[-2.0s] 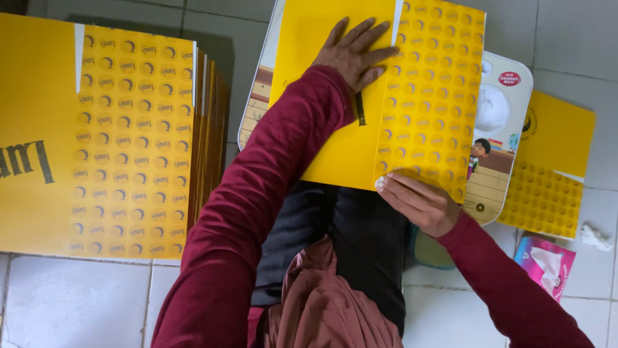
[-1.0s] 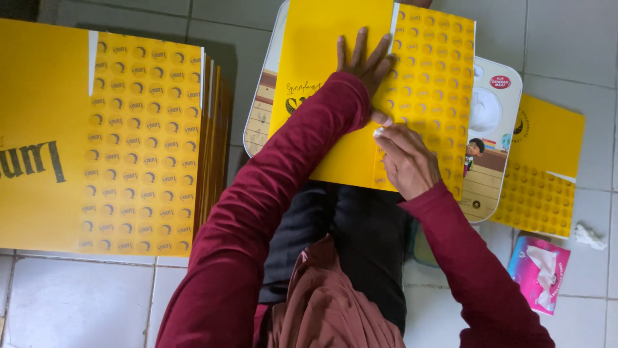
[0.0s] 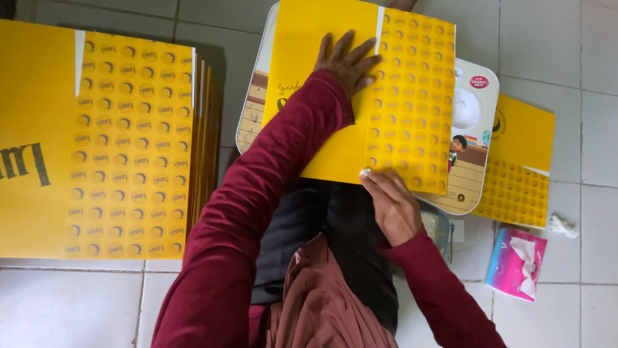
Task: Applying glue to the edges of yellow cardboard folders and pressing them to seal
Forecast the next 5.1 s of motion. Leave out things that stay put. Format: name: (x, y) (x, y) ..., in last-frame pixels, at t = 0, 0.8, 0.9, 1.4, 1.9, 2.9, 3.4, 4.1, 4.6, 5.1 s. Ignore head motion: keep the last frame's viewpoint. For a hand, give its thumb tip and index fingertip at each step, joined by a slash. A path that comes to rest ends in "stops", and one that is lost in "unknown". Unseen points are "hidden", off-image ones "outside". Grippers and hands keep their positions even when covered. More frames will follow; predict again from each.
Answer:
small white tissue wad: (365, 174) (376, 69) (370, 102) (373, 90) (367, 160) (380, 151) (372, 161) (372, 57) (364, 153) (370, 42)
left hand: (374, 78)/(379, 58) (369, 75)/(380, 55) (367, 74)/(380, 55) (367, 73)/(379, 54) (365, 73)/(379, 55) (379, 95)/(384, 58) (378, 94)/(383, 58) (364, 80)/(364, 50) (357, 167)/(360, 153) (362, 175)/(364, 164)
right hand: (369, 186)/(362, 176) (390, 84)/(372, 73) (382, 113)/(367, 104) (386, 109)/(371, 92) (379, 179)/(366, 162) (373, 180)/(376, 158) (373, 182)/(371, 165) (379, 95)/(370, 59) (372, 174)/(362, 159) (378, 68)/(368, 46)

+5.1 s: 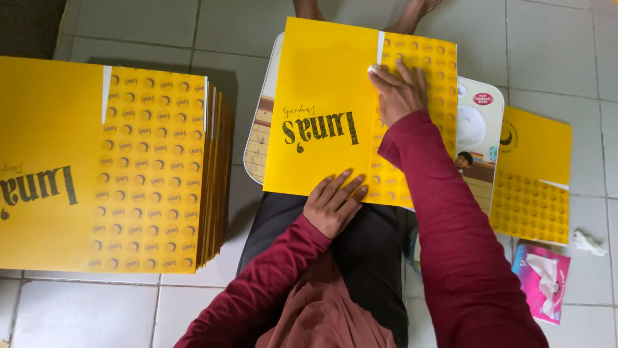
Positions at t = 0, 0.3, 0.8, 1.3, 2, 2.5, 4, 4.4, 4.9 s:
small white tissue wad: (373, 70) (376, 174) (376, 81) (371, 175) (369, 155) (369, 96) (365, 188) (371, 77) (364, 193)
left hand: (365, 200)/(366, 190) (368, 201)/(371, 202) (365, 200)/(375, 196) (362, 207)/(362, 206) (358, 203)/(354, 195) (359, 183)/(360, 187) (356, 169)/(343, 165) (348, 177)/(340, 166) (355, 169)/(342, 164)
right hand: (382, 93)/(371, 73) (386, 186)/(374, 179) (396, 105)/(374, 84) (386, 193)/(373, 181) (379, 170)/(369, 159) (382, 116)/(369, 101) (374, 199)/(362, 189) (383, 83)/(372, 76) (374, 198)/(360, 195)

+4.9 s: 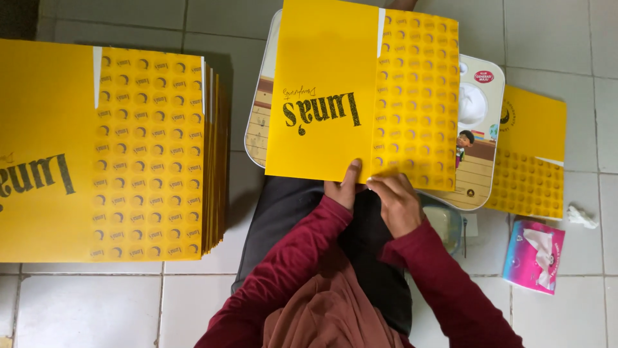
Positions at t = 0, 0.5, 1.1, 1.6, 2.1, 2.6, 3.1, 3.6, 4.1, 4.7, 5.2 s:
small white tissue wad: (370, 181) (371, 53) (374, 134) (370, 93) (374, 114) (374, 133) (374, 97) (373, 137) (378, 88) (375, 177) (380, 54)
right hand: (380, 186)/(366, 183) (374, 55)/(371, 53) (380, 136)/(376, 132) (378, 95)/(374, 90) (383, 114)/(380, 102) (386, 132)/(380, 113) (384, 98)/(377, 78) (382, 138)/(377, 112) (383, 87)/(379, 66) (380, 178)/(373, 154) (390, 58)/(381, 41)

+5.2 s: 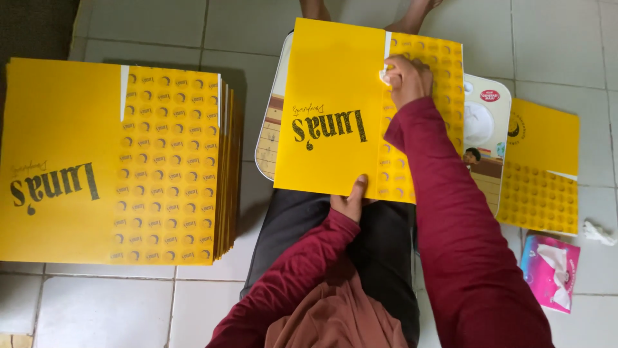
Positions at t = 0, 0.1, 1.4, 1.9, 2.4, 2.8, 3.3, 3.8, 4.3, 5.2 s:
yellow Luna's cardboard folder: (372, 111) (369, 112) (374, 111) (369, 114) (367, 115) (371, 118) (316, 172) (151, 146) (135, 154) (135, 154)
small white tissue wad: (385, 74) (382, 84) (384, 193) (399, 84) (471, 142) stops
left hand: (362, 178)/(353, 169) (364, 178)/(353, 169) (369, 172)/(352, 166) (374, 175)/(356, 170) (355, 181)/(347, 180) (302, 186)/(306, 186) (199, 301)/(226, 309) (27, 241)/(0, 241) (4, 251)/outside (508, 230)/(490, 204)
right hand: (395, 78)/(386, 63) (392, 90)/(384, 75) (388, 193)/(381, 175) (402, 83)/(402, 70) (488, 140)/(474, 132) (518, 184)/(506, 177) (404, 245)/(403, 205) (205, 202)/(227, 168) (217, 208)/(235, 172) (505, 212)/(532, 232)

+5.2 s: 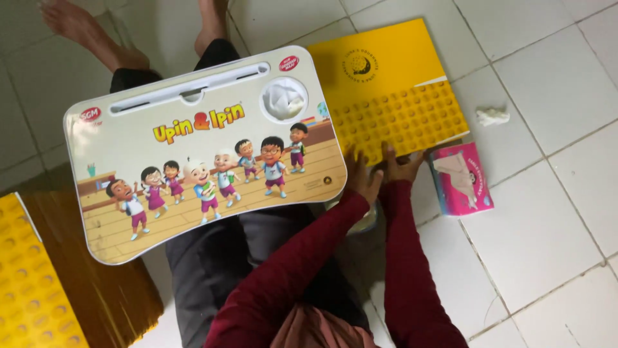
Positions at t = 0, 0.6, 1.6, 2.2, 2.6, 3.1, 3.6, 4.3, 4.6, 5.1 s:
yellow Luna's cardboard folder: (386, 92) (431, 76) (140, 179) (109, 180) (116, 185) (133, 177) (144, 160) (155, 152) (154, 154) (153, 158)
thin glue applicator stick: (381, 200) (381, 200) (381, 200) (381, 200) (381, 200) (381, 200) (381, 200) (396, 183) (389, 192) (341, 209)
left hand: (383, 168)/(362, 151) (386, 157)/(393, 132) (124, 302)/(139, 278) (140, 283)/(144, 271) (96, 292)/(121, 274) (156, 247)/(169, 257) (159, 241)/(171, 253) (164, 238)/(179, 228) stops
right hand: (385, 146)/(421, 148) (442, 126)/(485, 113) (242, 227)/(264, 205) (230, 228)/(209, 218) (233, 242)/(214, 229) (271, 247)/(256, 241) (397, 218)/(401, 209) (399, 182)/(398, 186) (394, 188)/(396, 193) (337, 209)/(336, 206)

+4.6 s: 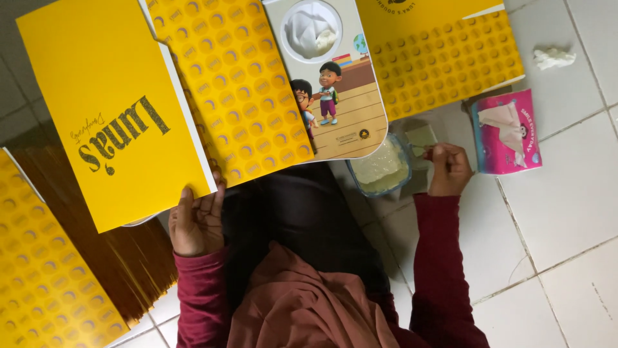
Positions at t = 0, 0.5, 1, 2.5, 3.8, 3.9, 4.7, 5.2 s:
yellow Luna's cardboard folder: (166, 92) (166, 97) (166, 96) (167, 100) (145, 103) (149, 99) (136, 103) (121, 109)
thin glue applicator stick: (430, 148) (373, 165) (382, 162) (383, 161) (238, 146) (224, 151) (200, 134) (201, 158)
left hand: (186, 187)/(199, 177) (186, 188)/(198, 178) (183, 190)/(193, 179) (181, 191)/(194, 185) (191, 191)/(205, 185) (198, 190)/(204, 182) (189, 190)/(197, 182) (173, 190)/(183, 183)
right hand: (436, 144)/(437, 150) (367, 165)/(367, 162) (390, 156)/(388, 162) (385, 158)/(387, 161) (222, 142)/(239, 144) (209, 153)/(219, 155) (184, 132)/(191, 139) (190, 155)/(193, 163)

